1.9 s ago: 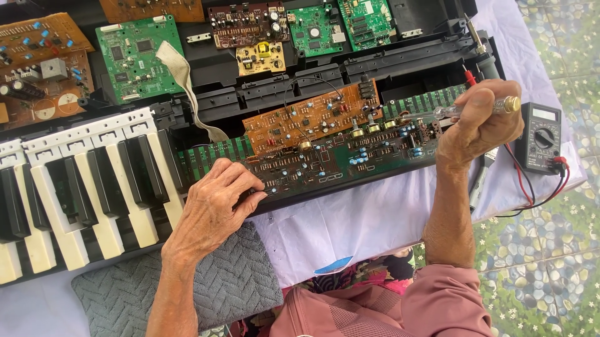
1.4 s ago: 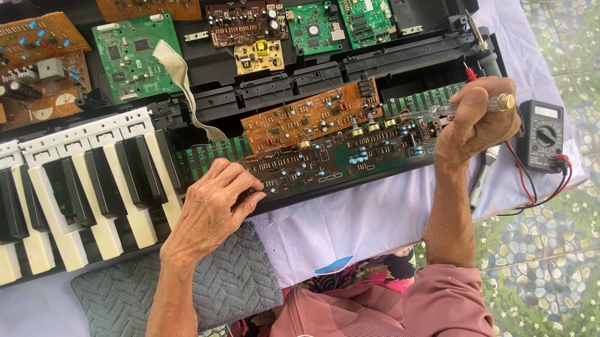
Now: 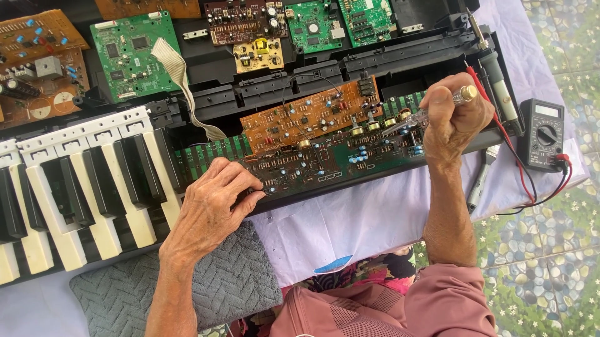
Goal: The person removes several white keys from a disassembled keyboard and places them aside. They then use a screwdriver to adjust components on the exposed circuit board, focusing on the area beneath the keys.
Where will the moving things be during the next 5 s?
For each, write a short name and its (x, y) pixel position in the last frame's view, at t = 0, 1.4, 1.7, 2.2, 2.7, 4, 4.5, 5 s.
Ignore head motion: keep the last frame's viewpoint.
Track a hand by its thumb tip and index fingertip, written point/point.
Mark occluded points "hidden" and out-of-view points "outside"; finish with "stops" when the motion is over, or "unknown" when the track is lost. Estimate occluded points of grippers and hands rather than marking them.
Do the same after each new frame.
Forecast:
clear tester screwdriver with gold cap: (427, 113) (413, 117) (408, 127) (410, 122) (414, 121) (407, 121) (407, 120) (423, 113)
right hand: (444, 85)/(428, 105) (427, 92)/(415, 108) (413, 107)/(406, 121) (420, 95)/(409, 114) (430, 97)/(413, 116) (416, 96)/(403, 114) (417, 98)/(402, 115) (458, 92)/(433, 102)

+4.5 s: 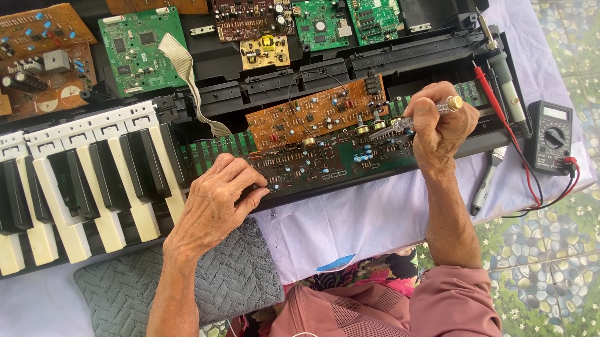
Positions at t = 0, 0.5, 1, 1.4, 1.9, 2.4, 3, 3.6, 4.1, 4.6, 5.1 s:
clear tester screwdriver with gold cap: (414, 119) (432, 112) (410, 104) (408, 105) (410, 104) (411, 104) (407, 103) (406, 111) stops
left hand: (266, 188)/(259, 187) (267, 187)/(259, 187) (266, 186)/(258, 186) (266, 186)/(259, 186) (267, 187)/(259, 186) (267, 187)/(259, 186) (266, 186)/(258, 186) (266, 185)/(258, 186) (266, 185)/(259, 186) (260, 171)/(254, 170) (263, 172)/(258, 146)
right hand: (425, 96)/(410, 114) (468, 91)/(441, 101) (428, 96)/(414, 97) (423, 96)/(411, 99) (426, 95)/(414, 98) (428, 93)/(414, 96) (425, 95)/(412, 94) (421, 105)/(410, 106) (413, 110)/(407, 107) (415, 109)/(408, 105) (419, 108)/(409, 104)

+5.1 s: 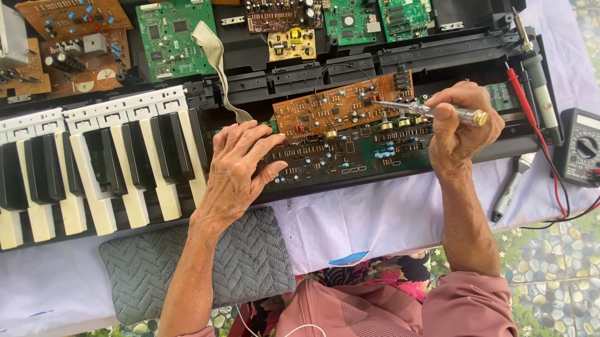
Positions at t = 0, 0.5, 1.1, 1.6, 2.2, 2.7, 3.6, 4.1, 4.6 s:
clear tester screwdriver with gold cap: (429, 110) (441, 107) (438, 105) (438, 105) (445, 105) (433, 107) (437, 105) (442, 104) (445, 102)
right hand: (448, 106)/(436, 103) (463, 100)/(449, 100) (461, 96)/(446, 99) (460, 95)/(446, 97) (470, 99)/(453, 99) (451, 101)/(439, 102) (460, 95)/(444, 97) (465, 96)/(447, 97) (471, 96)/(453, 95)

